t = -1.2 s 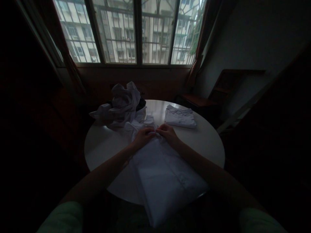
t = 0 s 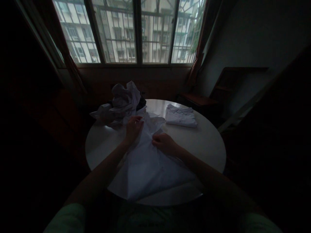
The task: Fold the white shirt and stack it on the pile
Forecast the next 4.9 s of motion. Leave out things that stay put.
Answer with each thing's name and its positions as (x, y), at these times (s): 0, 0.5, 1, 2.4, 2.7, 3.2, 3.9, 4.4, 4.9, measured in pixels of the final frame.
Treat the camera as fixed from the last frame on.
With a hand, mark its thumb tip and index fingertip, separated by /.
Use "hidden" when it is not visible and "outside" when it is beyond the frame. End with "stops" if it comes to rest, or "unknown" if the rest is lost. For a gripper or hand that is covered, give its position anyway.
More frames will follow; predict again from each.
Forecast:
white shirt: (153, 157) (155, 149) (155, 148) (155, 150) (155, 150) (156, 149) (156, 141) (154, 140) (154, 141)
left hand: (143, 121)/(142, 119) (157, 134)/(158, 130) (155, 134)/(157, 135) (157, 135)/(158, 135) (157, 135)/(157, 136) (155, 132)/(152, 133) (148, 128)/(147, 129) (146, 125)/(146, 125) (148, 124)/(148, 125)
right hand: (154, 142)/(158, 145) (157, 131)/(160, 136) (156, 134)/(158, 139) (157, 131)/(161, 136) (157, 132)/(161, 136) (161, 129)/(165, 134) (171, 118)/(175, 124) (157, 142)/(159, 141) (161, 146)/(161, 142)

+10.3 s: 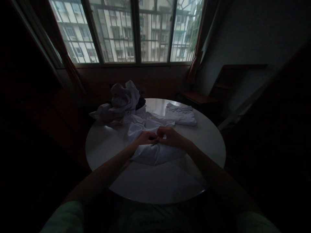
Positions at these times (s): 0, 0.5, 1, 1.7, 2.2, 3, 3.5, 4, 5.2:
white shirt: (154, 142) (154, 142) (154, 142) (155, 142) (155, 142) (151, 136) (143, 131) (145, 131) (150, 138)
left hand: (159, 142)/(157, 144) (159, 141)/(154, 145) (159, 139)/(157, 140) (159, 139)/(156, 139) (159, 140)/(158, 138) (150, 125)/(147, 129) (132, 114)/(131, 117) (133, 112)/(132, 115) (156, 137)/(154, 136)
right hand: (158, 140)/(160, 139) (158, 140)/(161, 138) (159, 137)/(162, 136) (159, 137)/(162, 136) (160, 137)/(163, 136) (167, 128)/(166, 127) (146, 140)/(153, 136) (161, 127)/(159, 126) (160, 135)/(157, 137)

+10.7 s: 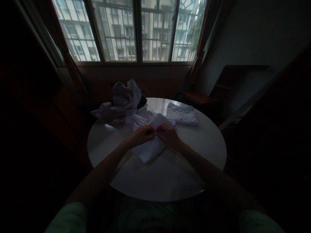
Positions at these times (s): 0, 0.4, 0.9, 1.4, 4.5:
white shirt: (151, 138) (151, 138) (151, 138) (152, 138) (157, 137)
left hand: (152, 136)/(153, 136) (153, 133)/(154, 133) (154, 133)/(155, 132) (157, 135)/(156, 137) (133, 121)/(131, 121)

